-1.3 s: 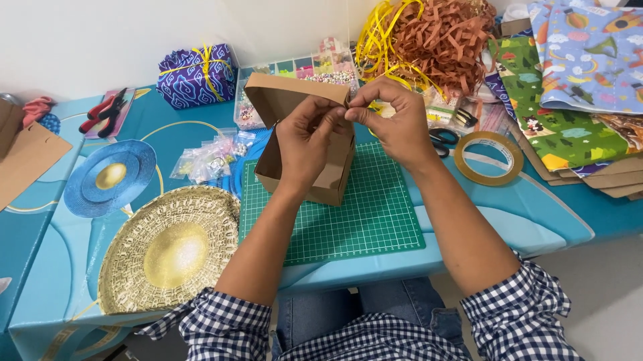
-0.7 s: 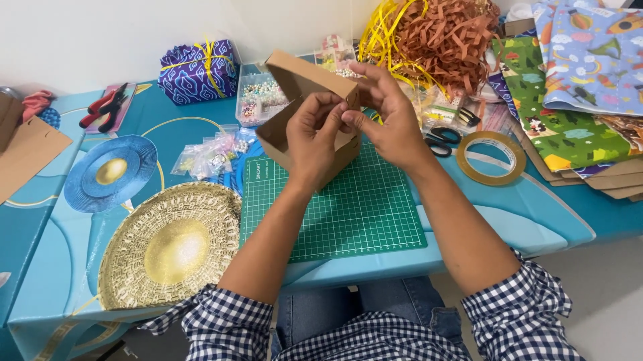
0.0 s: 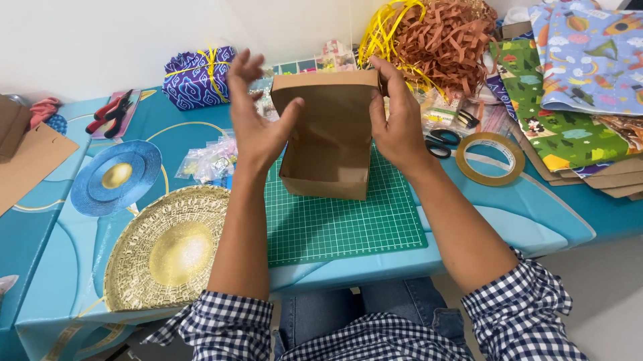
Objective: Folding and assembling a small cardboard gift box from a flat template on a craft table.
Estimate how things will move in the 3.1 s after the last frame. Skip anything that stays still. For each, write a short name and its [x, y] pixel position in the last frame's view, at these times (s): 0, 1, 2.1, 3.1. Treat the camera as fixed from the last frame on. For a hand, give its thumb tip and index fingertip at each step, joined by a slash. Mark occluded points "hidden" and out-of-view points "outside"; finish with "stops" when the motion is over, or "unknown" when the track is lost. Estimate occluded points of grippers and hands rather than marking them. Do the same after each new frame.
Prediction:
brown cardboard gift box: [327, 135] [345, 140] [337, 135] [340, 132]
left hand: [297, 99]/[248, 50] [286, 120]/[296, 72] [316, 138]/[300, 97] [297, 104]/[296, 93]
right hand: [375, 93]/[374, 59] [389, 83]/[378, 64] [367, 132]/[386, 106] [371, 96]/[380, 113]

